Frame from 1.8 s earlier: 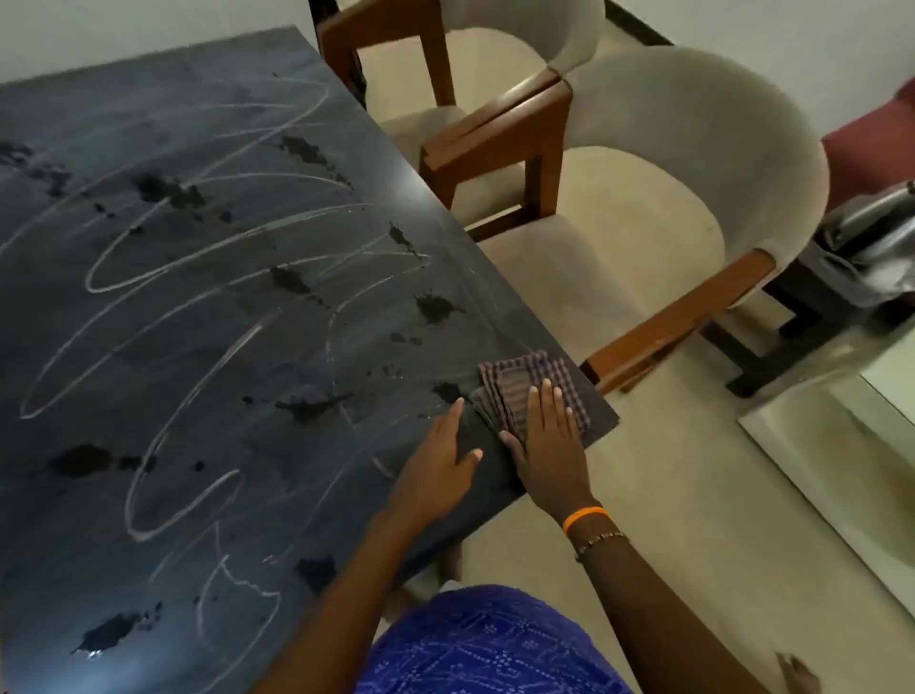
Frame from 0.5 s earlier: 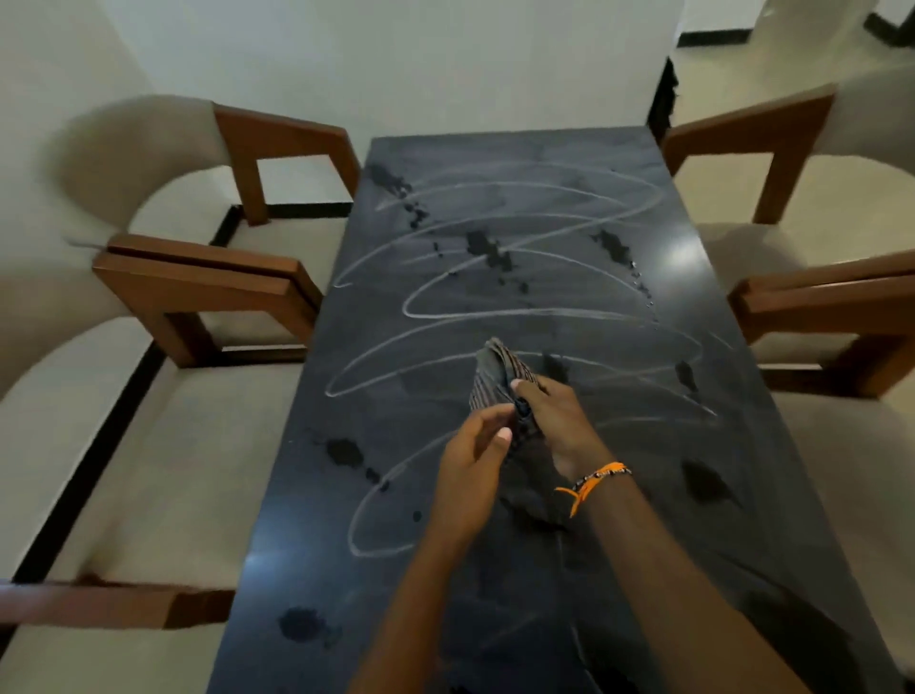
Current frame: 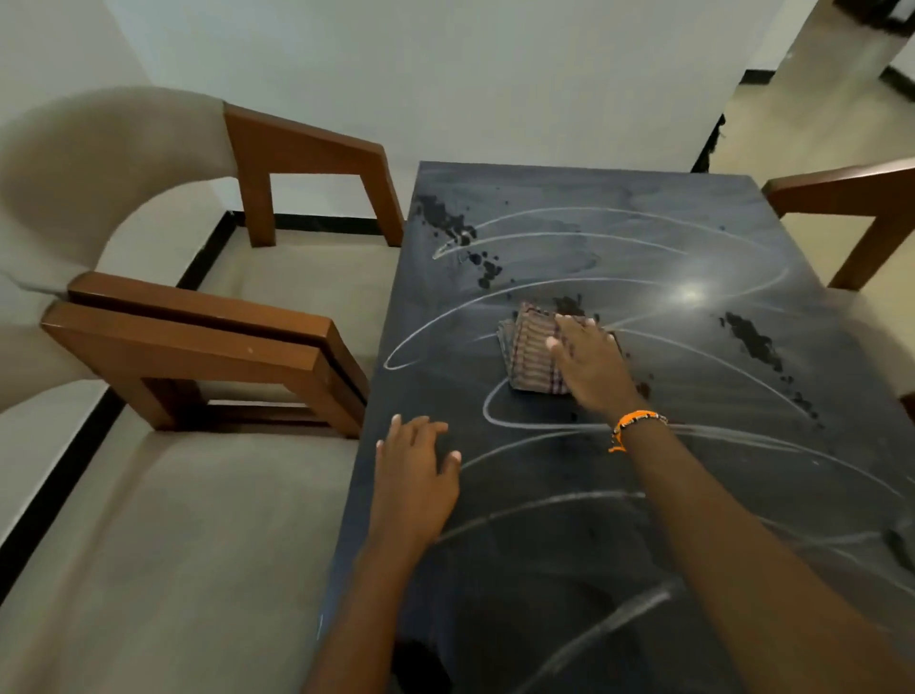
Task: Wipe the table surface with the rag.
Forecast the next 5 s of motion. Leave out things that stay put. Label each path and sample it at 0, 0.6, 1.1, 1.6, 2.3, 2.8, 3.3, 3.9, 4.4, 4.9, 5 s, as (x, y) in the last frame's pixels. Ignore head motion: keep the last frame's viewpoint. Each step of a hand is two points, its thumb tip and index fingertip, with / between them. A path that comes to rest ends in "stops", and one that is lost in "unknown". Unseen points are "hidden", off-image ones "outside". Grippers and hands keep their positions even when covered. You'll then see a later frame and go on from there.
checkered cloth rag: (550, 351) (399, 340) (655, 340) (410, 347) (603, 358) (628, 376) (886, 421) (753, 335) (772, 398) (868, 457) outside
left hand: (452, 446)/(441, 417) (422, 441)/(378, 396) (442, 451)/(395, 400) (439, 467)/(375, 419) (455, 483)/(393, 421) (608, 489)/(559, 417) (676, 513)/(631, 431) (666, 514)/(625, 431) (670, 511)/(625, 429) (700, 580)/(635, 484) (700, 580)/(636, 484)
right hand: (550, 341)/(558, 315) (370, 372)/(370, 328) (651, 355)/(672, 333) (377, 382)/(375, 340) (561, 368)/(583, 333) (608, 407)/(608, 363) (836, 423)/(861, 390) (726, 349)/(732, 316) (730, 415)/(746, 374) (835, 485)/(843, 437) (902, 495)/outside

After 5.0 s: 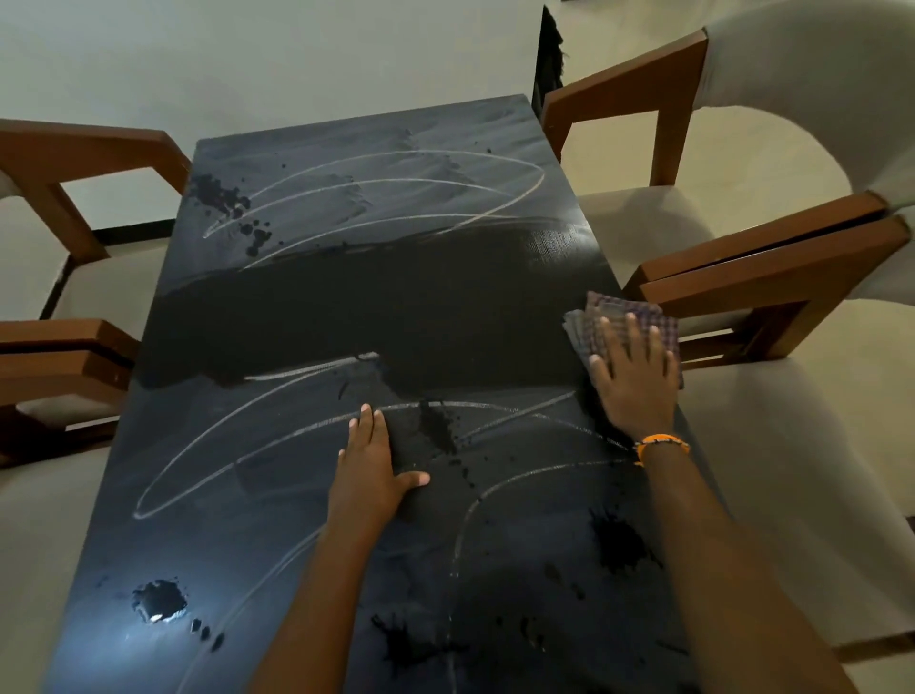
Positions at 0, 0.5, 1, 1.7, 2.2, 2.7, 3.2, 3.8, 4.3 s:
checkered cloth rag: (625, 336) (448, 363) (342, 359) (333, 352) (171, 367) (165, 459) (340, 421) (235, 466) (480, 420)
left hand: (426, 469)/(371, 403) (408, 466)/(359, 408) (215, 489)/(167, 446) (134, 520)/(94, 487) (115, 532)/(93, 492) (93, 592)/(81, 546) (85, 585)/(83, 548) (142, 581)/(120, 528) (245, 563)/(216, 508)
right hand: (595, 356)/(609, 318) (410, 397)/(419, 352) (306, 381)/(316, 332) (310, 368)/(318, 323) (130, 398)/(133, 349) (149, 504)/(142, 451) (296, 444)/(323, 393) (217, 508)/(211, 453) (441, 435)/(466, 388)

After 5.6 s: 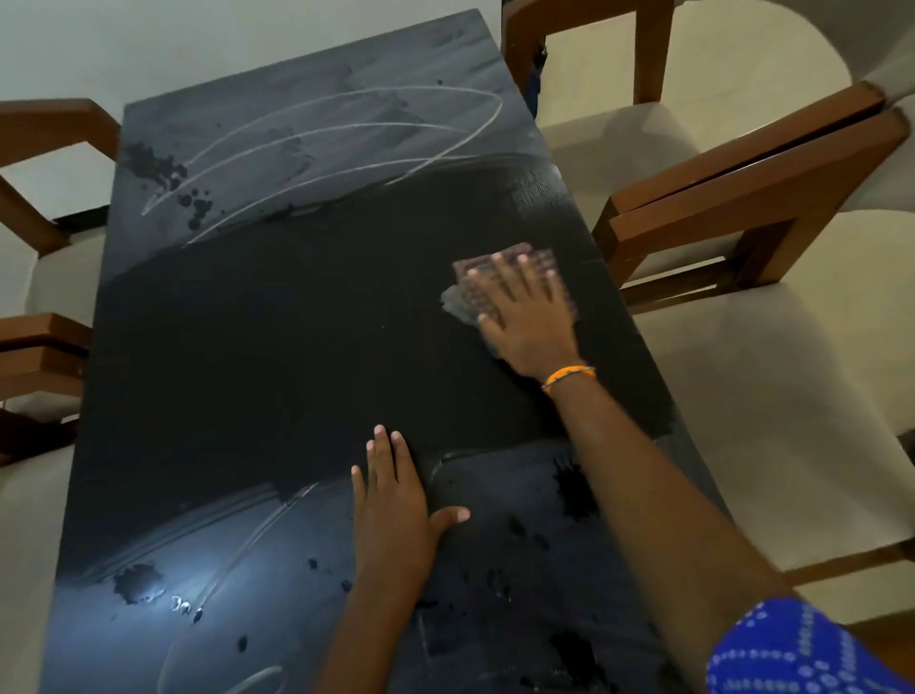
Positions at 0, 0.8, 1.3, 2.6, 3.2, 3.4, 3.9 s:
checkered cloth rag: (509, 291) (636, 433) (451, 453) (325, 484) (123, 536) (89, 527) (116, 624)
left hand: (466, 491)/(387, 422) (461, 515)/(389, 435) (399, 572)/(344, 484) (189, 647)/(120, 575) (30, 683)/(19, 631) outside/(16, 655) outside
right hand: (488, 317)/(479, 269) (587, 447)/(616, 394) (430, 495)/(415, 438) (298, 513)/(295, 448) (75, 592)/(71, 521) (37, 594)/(28, 535) (99, 687)/(70, 625)

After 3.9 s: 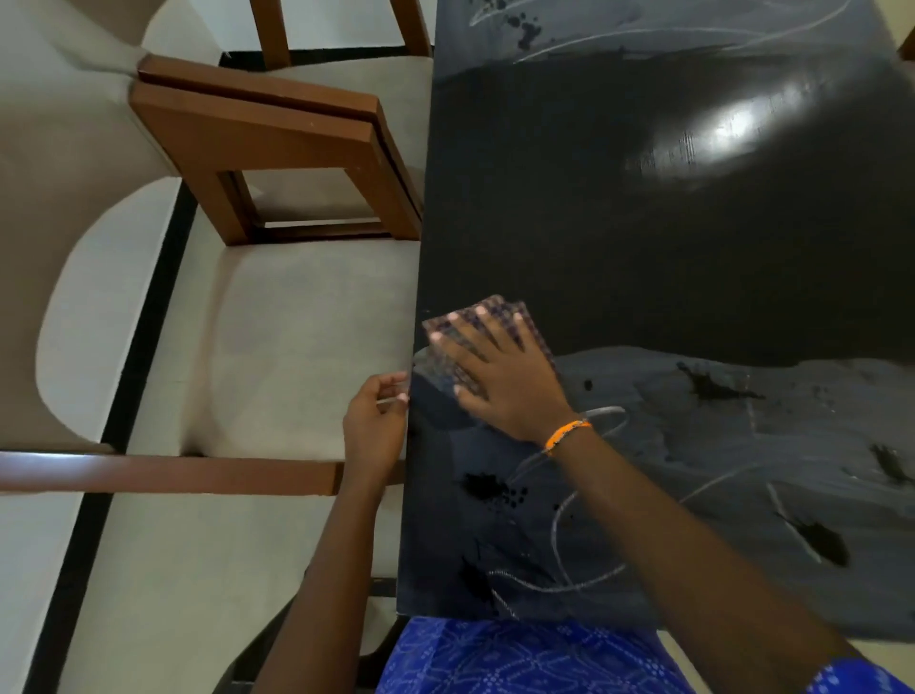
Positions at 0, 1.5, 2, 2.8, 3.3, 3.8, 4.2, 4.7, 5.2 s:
checkered cloth rag: (480, 343) (841, 358) (703, 356) (791, 342) outside outside (853, 429) outside (656, 418)
left hand: (400, 395)/(408, 379) (578, 414)/(569, 364) (648, 405)/(650, 340) (761, 423)/(723, 355) (876, 451)/(839, 366) (878, 466)/(839, 378) (789, 500)/(757, 402) (754, 506)/(726, 412) (579, 482)/(564, 414)
right hand: (461, 386)/(441, 334) (804, 366)/(823, 318) (661, 386)/(658, 334) (743, 365)/(750, 311) outside outside (796, 449)/(813, 388) (896, 451)/outside (596, 436)/(627, 376)

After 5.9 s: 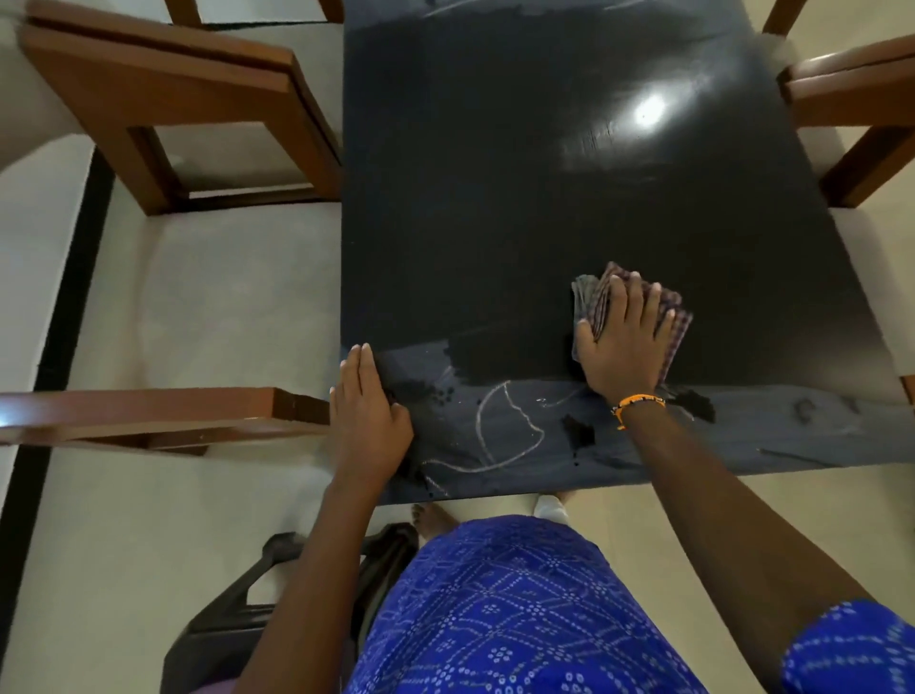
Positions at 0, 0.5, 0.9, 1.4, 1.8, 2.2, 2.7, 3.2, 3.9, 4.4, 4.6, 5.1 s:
checkered cloth rag: (629, 318) (393, 323) (380, 370) (589, 336) (393, 398) (508, 400) (448, 442) (468, 452) (716, 431) (681, 411) (805, 401) (672, 378)
left hand: (394, 398)/(358, 342) (344, 412)/(341, 380) (330, 435)/(341, 417) (333, 435)/(345, 434) (331, 458)/(340, 438) (329, 500)/(343, 479) (333, 504)/(339, 489) (378, 528)/(345, 488) (524, 499)/(538, 447) (574, 468)/(574, 412) (609, 442)/(605, 384) (593, 397)/(602, 338)
right hand: (582, 326)/(615, 283) (362, 362)/(352, 308) (353, 417)/(328, 369) (556, 357)/(565, 308) (356, 439)/(349, 379) (482, 437)/(474, 377) (406, 473)/(412, 408) (445, 497)/(425, 442) (660, 432)/(701, 384) (649, 426)/(656, 373) (766, 404)/(793, 360) (624, 398)/(635, 345)

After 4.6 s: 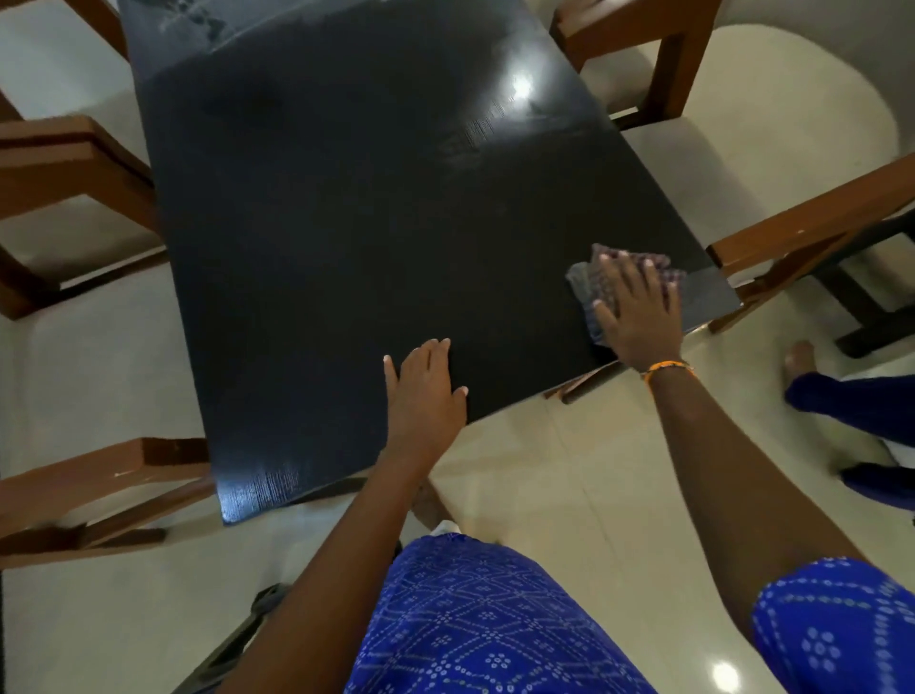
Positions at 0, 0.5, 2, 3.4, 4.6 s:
checkered cloth rag: (626, 291) (507, 308) (704, 278) (240, 475) (709, 290)
left hand: (459, 382)/(440, 331) (436, 347)/(426, 292) (639, 342)/(590, 264) (252, 624)/(181, 596) (611, 396)/(591, 342)
right hand: (599, 304)/(607, 259) (473, 340)/(467, 290) (680, 303)/(672, 253) (246, 524)/(186, 516) (731, 319)/(707, 272)

